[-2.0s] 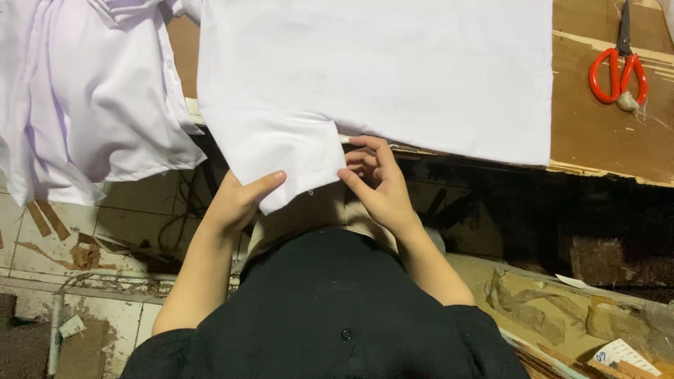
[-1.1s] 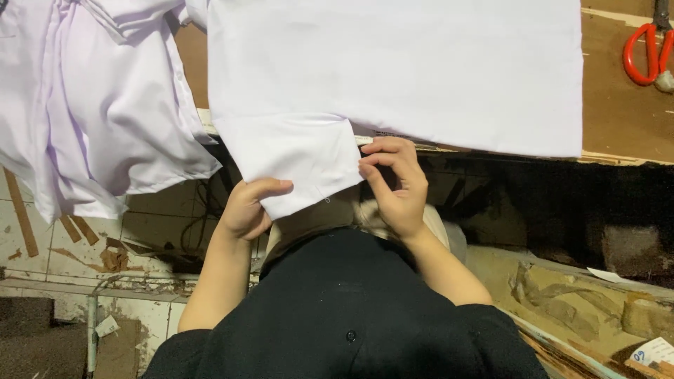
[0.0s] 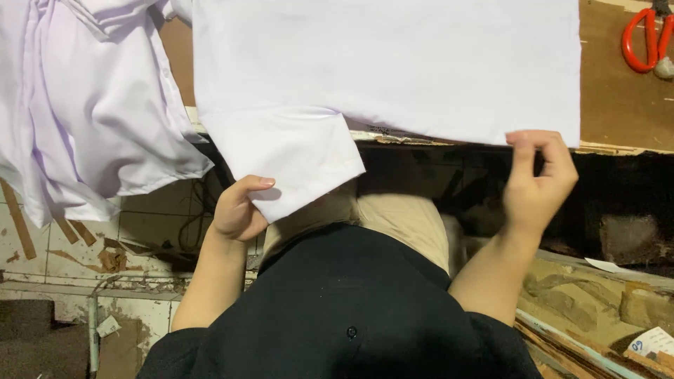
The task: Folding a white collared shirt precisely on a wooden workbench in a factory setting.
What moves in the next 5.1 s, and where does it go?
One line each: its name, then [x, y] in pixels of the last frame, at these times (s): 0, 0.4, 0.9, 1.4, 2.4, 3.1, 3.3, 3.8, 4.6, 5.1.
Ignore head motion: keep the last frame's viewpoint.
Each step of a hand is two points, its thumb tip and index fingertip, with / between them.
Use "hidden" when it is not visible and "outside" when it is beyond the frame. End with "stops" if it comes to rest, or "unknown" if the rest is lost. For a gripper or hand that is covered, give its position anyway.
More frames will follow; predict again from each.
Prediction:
white collared shirt: [383, 63] [383, 60] [384, 60] [382, 62] [378, 52] [374, 48] [374, 48] [374, 50] [378, 64] [371, 42]
left hand: [272, 181]/[299, 156] [282, 170]/[304, 138] [294, 179]/[306, 144] [295, 182]/[301, 147] [245, 119]/[239, 86] [201, 155]/[182, 137] [223, 160]/[217, 152] [248, 155]/[252, 144] [266, 230]/[273, 220] [217, 62]/[204, 96]
right hand: [525, 133]/[505, 148] [450, 151]/[448, 161] [342, 180]/[347, 168] [368, 174]/[370, 177] [509, 122]/[516, 103] [564, 138]/[590, 131] [584, 145]/[581, 160] [557, 131]/[570, 148] [574, 157]/[570, 147] [593, 96]/[599, 88]

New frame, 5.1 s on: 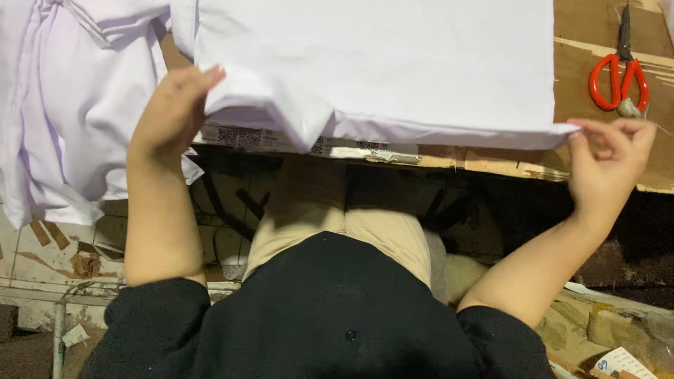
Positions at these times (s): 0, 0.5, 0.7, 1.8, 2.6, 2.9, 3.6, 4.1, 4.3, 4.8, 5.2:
white collared shirt: [371, 65] [374, 40] [378, 50] [380, 55] [378, 56] [378, 57] [377, 56] [380, 55] [380, 54] [382, 44] [384, 41]
left hand: [224, 75]/[208, 106] [189, 19]/[193, 10] [209, 77]/[204, 82] [205, 60]/[208, 76] [206, 60]/[210, 68] [208, 67]/[209, 66] [214, 59]/[205, 75] [216, 63]/[205, 77] [216, 62]/[206, 77] [208, 56]/[210, 74] [210, 58]/[210, 79]
right hand: [571, 129]/[576, 122] [566, 84]/[580, 74] [558, 109]/[572, 94] [556, 112]/[553, 97] [555, 113]/[546, 102] [551, 116]/[546, 103] [549, 75]/[555, 84] [556, 85]/[559, 91] [560, 79]/[562, 84] [307, 11]/[326, 5] outside

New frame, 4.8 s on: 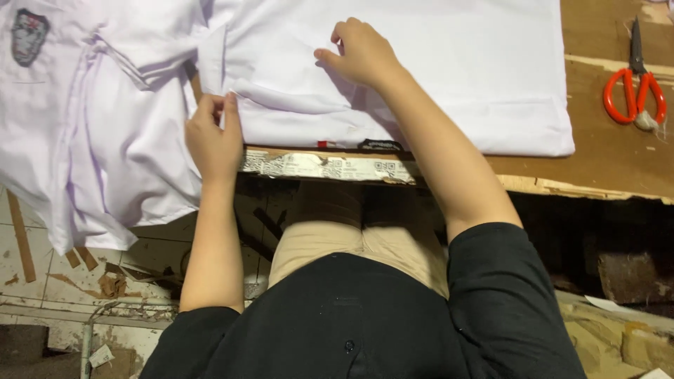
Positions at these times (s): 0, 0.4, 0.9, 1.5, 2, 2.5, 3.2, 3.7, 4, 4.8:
left hand: [229, 96]/[230, 112] [230, 97]/[230, 115] [228, 101]/[214, 96] [355, 133]/[349, 106] [268, 127]/[233, 92] [235, 130]/[222, 98] [353, 149]/[362, 125] [227, 124]/[214, 98] [232, 123]/[224, 119] [224, 111]/[214, 137]
right hand: [318, 49]/[335, 42] [321, 35]/[337, 35] [363, 3]/outside [444, 139]/[450, 116] [544, 131]/[572, 120] [542, 148]/[560, 128] [381, 165]/[370, 141] [358, 66]/[369, 44] [332, 45]/[350, 42] [335, 43]/[346, 38]

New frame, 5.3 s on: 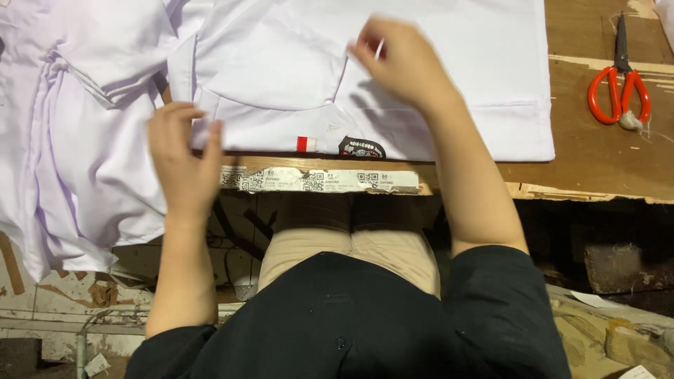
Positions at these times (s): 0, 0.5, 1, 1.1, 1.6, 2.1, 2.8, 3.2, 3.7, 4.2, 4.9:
white collared shirt: [371, 74] [370, 77] [365, 88] [364, 90] [363, 105] [365, 111] [365, 109] [368, 99] [366, 99] [365, 96] [363, 88]
left hand: [217, 123]/[206, 118] [337, 136]/[333, 103] [274, 137]/[255, 105] [228, 137]/[209, 116] [197, 140]/[193, 133] [197, 141]/[192, 136] [195, 142]/[192, 138] [272, 135]/[258, 115] [265, 137]/[252, 111] [261, 137]/[250, 109] [208, 151]/[202, 138]
right hand: [351, 42]/[362, 54] [391, 154]/[389, 123] [537, 143]/[555, 132] [543, 140]/[553, 134] [545, 140]/[550, 145] [554, 145]/[556, 149] [555, 146]/[565, 144] [527, 116]/[526, 104] [608, 124]/[605, 117] [475, 126]/[490, 101] [463, 101]/[509, 65]

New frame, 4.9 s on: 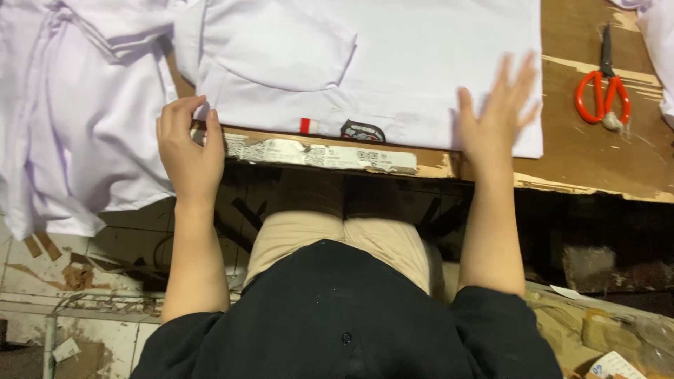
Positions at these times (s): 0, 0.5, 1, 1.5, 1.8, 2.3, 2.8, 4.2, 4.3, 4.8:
left hand: [211, 115]/[206, 101] [203, 116]/[197, 102] [194, 69]/[185, 61] [134, 62]/[141, 61] [115, 65]/[121, 86] [200, 59]/[213, 45] [200, 51]/[205, 51] [194, 71]/[181, 57] [219, 72]/[213, 65] [246, 49]/[282, 74]
right hand: [461, 88]/[506, 56] [328, 40]/[342, 27] [338, 28]/[344, 37] [339, 33]/[347, 40] [340, 33]/[347, 39] [339, 33]/[347, 39] [339, 31]/[348, 41] [339, 32]/[348, 38] [338, 34]/[346, 39] [322, 38]/[326, 38]

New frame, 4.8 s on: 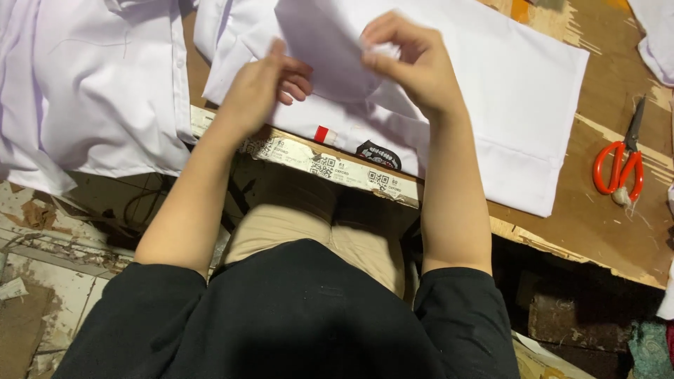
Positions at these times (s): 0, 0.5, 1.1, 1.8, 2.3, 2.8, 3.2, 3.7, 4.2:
left hand: [279, 43]/[310, 74] [273, 9]/[250, 28] [281, 49]/[293, 30] [343, 105]/[344, 66] [284, 85]/[268, 49] [217, 87]/[200, 86] [209, 89]/[208, 85] [365, 128]/[365, 97] [383, 167]/[394, 128]
right hand: [366, 52]/[369, 52] [355, 97]/[371, 127] [365, 101]/[380, 112] [349, 103]/[355, 113] [360, 98]/[368, 91] [362, 95]/[369, 90] [362, 88]/[370, 92] [372, 74]/[377, 78] [393, 150]/[401, 120]

